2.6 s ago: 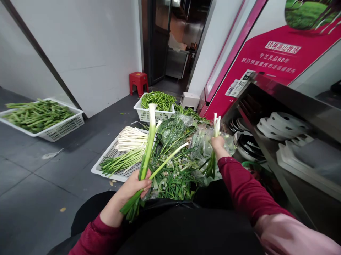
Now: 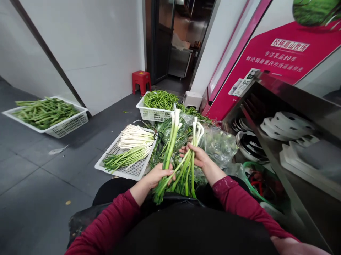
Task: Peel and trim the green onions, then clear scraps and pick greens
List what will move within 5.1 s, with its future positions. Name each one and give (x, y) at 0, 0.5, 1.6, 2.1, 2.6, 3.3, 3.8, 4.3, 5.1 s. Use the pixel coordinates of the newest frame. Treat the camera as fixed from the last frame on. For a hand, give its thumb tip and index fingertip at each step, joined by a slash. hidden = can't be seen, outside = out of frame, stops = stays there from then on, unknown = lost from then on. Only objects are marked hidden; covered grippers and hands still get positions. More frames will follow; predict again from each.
bunch of thick green onions: (168, 156) (168, 165) (152, 158) (143, 155) (162, 159) (161, 161) (162, 161) (159, 160) (167, 159)
bunch of peeled green onions: hidden (182, 162) (217, 154) (210, 155) (193, 149) (198, 151) (202, 146) (203, 157) (181, 162)
left hand: (175, 172)/(170, 171) (172, 178)/(177, 174) (161, 165)/(159, 163) (153, 162)/(151, 161) (169, 165)/(165, 166) (168, 168)/(165, 169) (168, 169)/(165, 170) (166, 166)/(163, 166) (174, 168)/(170, 168)

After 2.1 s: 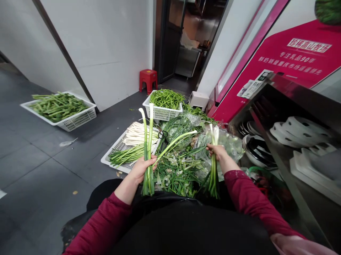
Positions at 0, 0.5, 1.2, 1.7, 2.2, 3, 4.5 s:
bunch of thick green onions: (148, 152) (166, 158) (166, 160) (166, 159) (164, 158) (171, 158) (163, 161)
bunch of peeled green onions: (214, 157) (198, 150) (203, 152) (208, 147) (208, 158) (186, 162) (193, 144)
left hand: (158, 160)/(156, 159) (174, 164)/(169, 165) (172, 167)/(169, 168) (172, 168)/(169, 168) (170, 165)/(167, 165) (178, 167)/(174, 167) (169, 171)/(167, 170)
right hand: (207, 144)/(210, 145) (194, 143)/(194, 139) (200, 142)/(200, 140) (203, 143)/(204, 143) (201, 146)/(204, 151) (177, 162)/(179, 167) (186, 152)/(187, 151)

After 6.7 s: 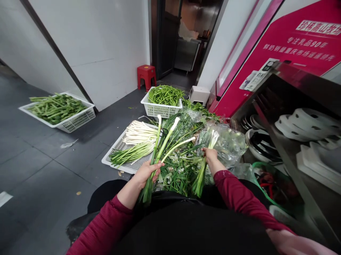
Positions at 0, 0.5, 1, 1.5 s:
bunch of thick green onions: (157, 157) (162, 160) (164, 163) (163, 161)
bunch of peeled green onions: hidden (198, 149) (203, 147) (204, 161)
left hand: (163, 163)/(163, 165) (168, 167)/(170, 169) (167, 173)/(170, 177) (168, 169)/(169, 171)

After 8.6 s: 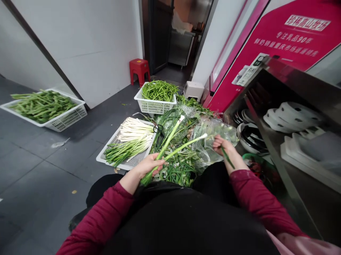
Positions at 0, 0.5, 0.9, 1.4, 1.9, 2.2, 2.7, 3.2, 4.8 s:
bunch of thick green onions: (163, 151) (156, 151) (170, 146) (160, 143) (158, 142) (161, 142) (161, 143) (160, 150) (162, 154)
thin green onion: (177, 151) (168, 147) (179, 145) (175, 144) (170, 145) (170, 146) (173, 148) (171, 152) (171, 153)
left hand: (169, 163)/(165, 163) (158, 158)/(157, 163) (163, 162)/(162, 158) (157, 158)/(154, 156) (152, 159)/(149, 158) (151, 157)/(148, 157) (154, 160)/(151, 160) (155, 167)/(154, 167) (167, 165)/(163, 165)
right hand: (211, 136)/(218, 141) (198, 137)/(199, 139) (177, 143)/(176, 145) (190, 143)/(191, 141) (209, 130)/(210, 132) (190, 140)/(190, 140) (197, 137)/(195, 132) (199, 142)/(197, 137) (169, 159)/(168, 159)

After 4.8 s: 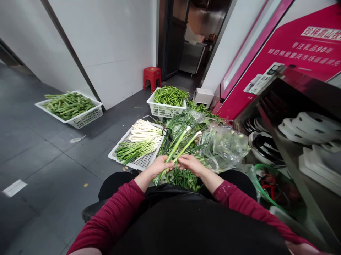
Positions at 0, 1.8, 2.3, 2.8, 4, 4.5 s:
bunch of thick green onions: (172, 154) (177, 154) (178, 150) (169, 145) (180, 156) (177, 157)
thin green onion: (181, 153) (183, 163) (193, 156) (178, 148) (187, 156) (229, 148)
left hand: (177, 165)/(173, 164) (172, 171)/(170, 169) (171, 170)/(171, 168) (170, 160)/(167, 160) (176, 163)/(175, 166) (169, 165)/(168, 167)
right hand: (179, 159)/(178, 159) (186, 154)/(187, 159) (245, 125)/(237, 126) unknown

